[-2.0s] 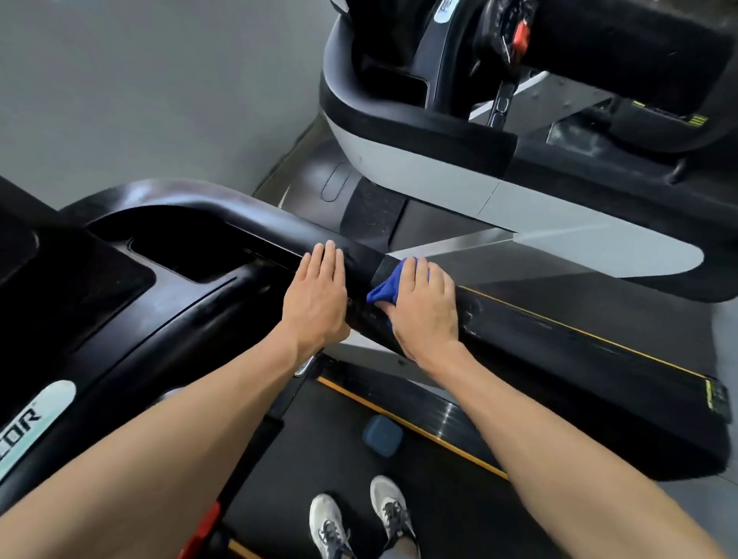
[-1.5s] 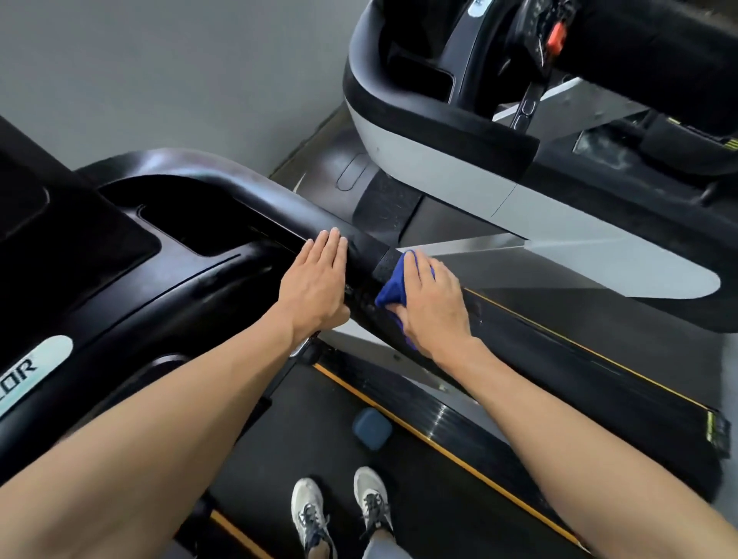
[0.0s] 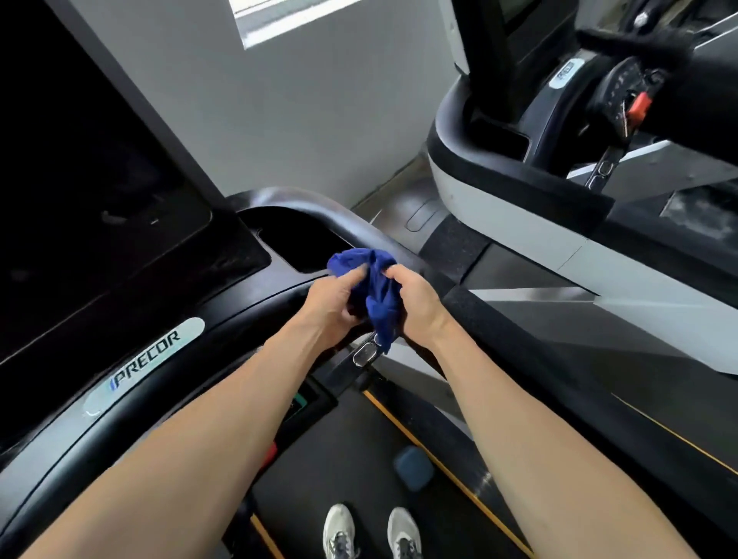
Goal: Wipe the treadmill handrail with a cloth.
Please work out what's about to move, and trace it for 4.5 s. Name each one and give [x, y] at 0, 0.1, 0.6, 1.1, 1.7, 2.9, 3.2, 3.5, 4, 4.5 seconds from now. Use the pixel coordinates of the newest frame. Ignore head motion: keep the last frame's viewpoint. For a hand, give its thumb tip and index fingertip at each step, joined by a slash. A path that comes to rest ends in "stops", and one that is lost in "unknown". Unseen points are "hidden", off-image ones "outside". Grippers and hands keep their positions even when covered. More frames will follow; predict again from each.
blue cleaning cloth: [375, 288] [367, 286] [358, 282] [411, 290] [508, 357] [400, 337] [396, 433] [407, 373] [351, 370] [337, 375]
left hand: [370, 271]/[371, 272] [360, 270]/[359, 271] [333, 251]/[341, 258] [351, 269]/[333, 266] [415, 321]/[403, 308] [323, 414]/[318, 395] [335, 418]/[328, 377] [342, 417]/[328, 375] [331, 413]/[320, 380] [310, 404]/[306, 373]
right hand: [378, 271]/[358, 276] [378, 266]/[365, 276] [372, 248]/[367, 268] [408, 249]/[405, 229] [515, 379]/[537, 350] [408, 342]/[405, 340] [387, 386]/[404, 387] [415, 368]/[423, 347] [353, 411]/[344, 370] [357, 408]/[335, 372]

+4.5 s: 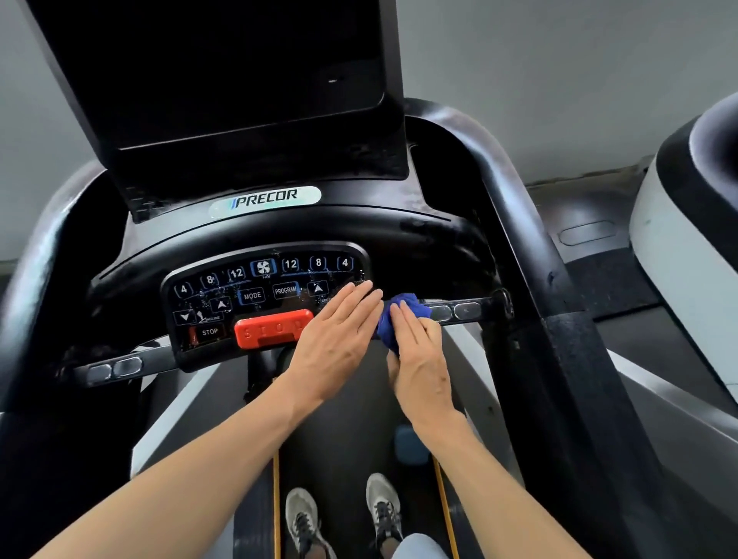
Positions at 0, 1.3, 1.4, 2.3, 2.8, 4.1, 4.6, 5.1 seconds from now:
blue cleaning cloth: [400, 315] [406, 317] [410, 309] [448, 316] [452, 317] [479, 317] [441, 317] [463, 317]
left hand: [362, 321]/[375, 293] [370, 341]/[394, 302] [374, 339]/[397, 299] [381, 331]/[393, 301] [389, 332]/[404, 300] [397, 328]/[404, 314] stops
right hand: [399, 356]/[400, 311] [400, 367]/[401, 317] [414, 349]/[414, 307] [430, 359]/[441, 311] [435, 355]/[453, 308] [458, 356]/[480, 309] [441, 348]/[448, 297] [443, 354]/[454, 306]

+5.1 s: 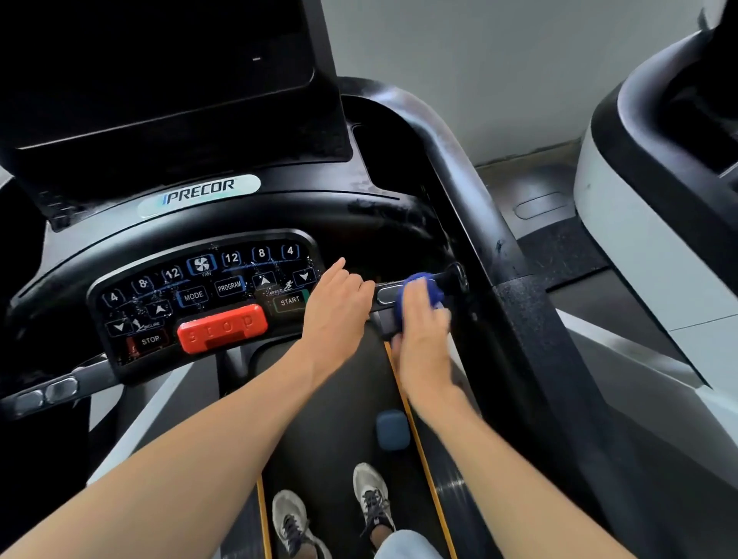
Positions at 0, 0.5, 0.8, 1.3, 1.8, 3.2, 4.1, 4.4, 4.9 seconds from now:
blue cleaning cloth: [417, 294] [398, 292] [405, 294] [435, 286] [450, 296] [450, 296] [361, 321] [312, 297] [310, 291]
left hand: [356, 314]/[360, 296] [361, 316]/[357, 273] [350, 319]/[353, 284] [354, 321]/[352, 285] [354, 320]/[354, 292] [343, 326]/[350, 301] [279, 389]/[263, 348] [271, 341]/[231, 259] [283, 327]/[244, 230]
right hand: [402, 333]/[408, 284] [398, 336]/[395, 288] [396, 338]/[400, 284] [422, 318]/[436, 274] [457, 342]/[463, 292] [463, 310]/[456, 270] [381, 320]/[366, 309] [316, 331]/[323, 282] [322, 340]/[311, 286]

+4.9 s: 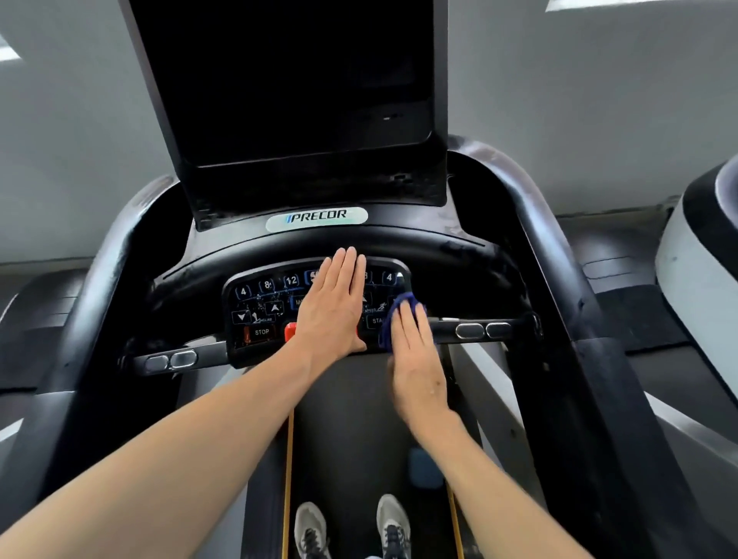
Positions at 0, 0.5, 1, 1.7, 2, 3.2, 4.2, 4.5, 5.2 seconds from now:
blue cleaning cloth: [399, 315] [391, 266] [379, 297] [361, 296] [370, 293] [404, 303] [354, 291] [342, 269] [340, 296]
left hand: [370, 342]/[358, 254] [370, 335]/[357, 253] [344, 353]/[323, 254] [341, 349]/[321, 254] [339, 349]/[320, 253] [357, 343]/[338, 254] [307, 356]/[266, 270] [293, 346]/[264, 269] [287, 351]/[257, 267]
right hand: [401, 361]/[401, 311] [392, 311]/[393, 272] [388, 351]/[376, 305] [381, 339]/[357, 304] [388, 336]/[367, 300] [416, 283]/[436, 273] [375, 333]/[347, 303] [362, 311]/[338, 283] [369, 325]/[331, 311]

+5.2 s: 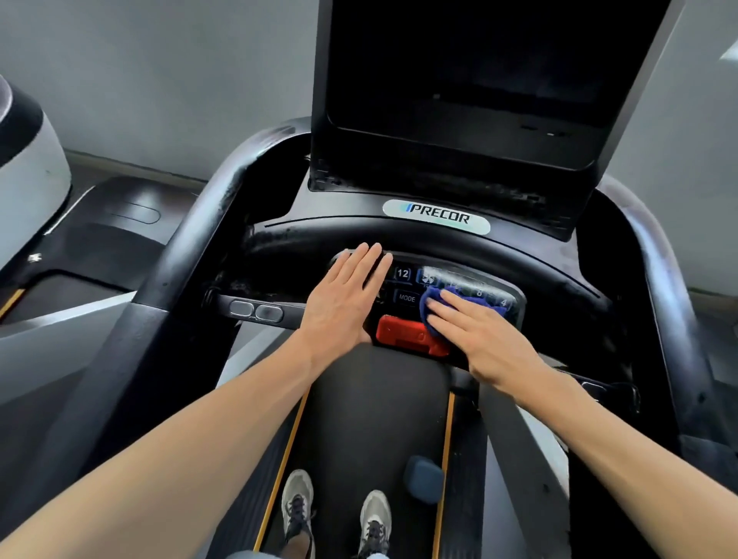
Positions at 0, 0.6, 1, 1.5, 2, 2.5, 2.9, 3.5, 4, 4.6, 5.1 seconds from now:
blue cleaning cloth: [445, 304] [400, 292] [386, 280] [384, 285] [343, 266] [360, 293] [359, 309] [370, 278] [370, 284] [485, 295] [480, 340]
left hand: [374, 340]/[376, 251] [373, 336]/[344, 252] [370, 342]/[333, 257] [369, 337]/[318, 270] [345, 345]/[307, 291] [304, 352]/[308, 296] [292, 348]/[308, 295] [311, 355]/[310, 295] [320, 360]/[312, 295] [383, 362]/[368, 297] [379, 366]/[393, 306]
right hand: [469, 344]/[430, 316] [415, 325]/[390, 311] [400, 313]/[376, 292] [403, 325]/[382, 297] [358, 305]/[334, 279] [380, 336]/[351, 309] [373, 353]/[348, 339] [399, 303]/[367, 312] [387, 313]/[373, 324] [500, 345]/[463, 307] [479, 384]/[464, 337]

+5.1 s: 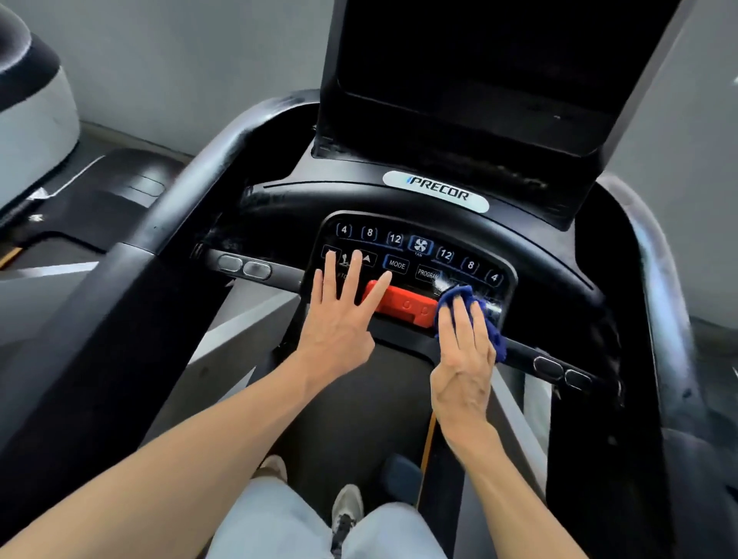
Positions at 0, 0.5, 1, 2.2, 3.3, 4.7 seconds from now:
blue cleaning cloth: [467, 313] [429, 331] [437, 330] [384, 329] [371, 224] [291, 271]
left hand: [362, 333]/[382, 271] [317, 325]/[334, 273] [311, 333]/[326, 281] [330, 334]/[361, 289] [310, 330]/[312, 271] [241, 298]/[258, 255]
right hand: [463, 358]/[451, 310] [429, 353]/[411, 334] [431, 358]/[410, 332] [403, 360]/[395, 324] [377, 273]/[365, 229] [291, 299]/[297, 267]

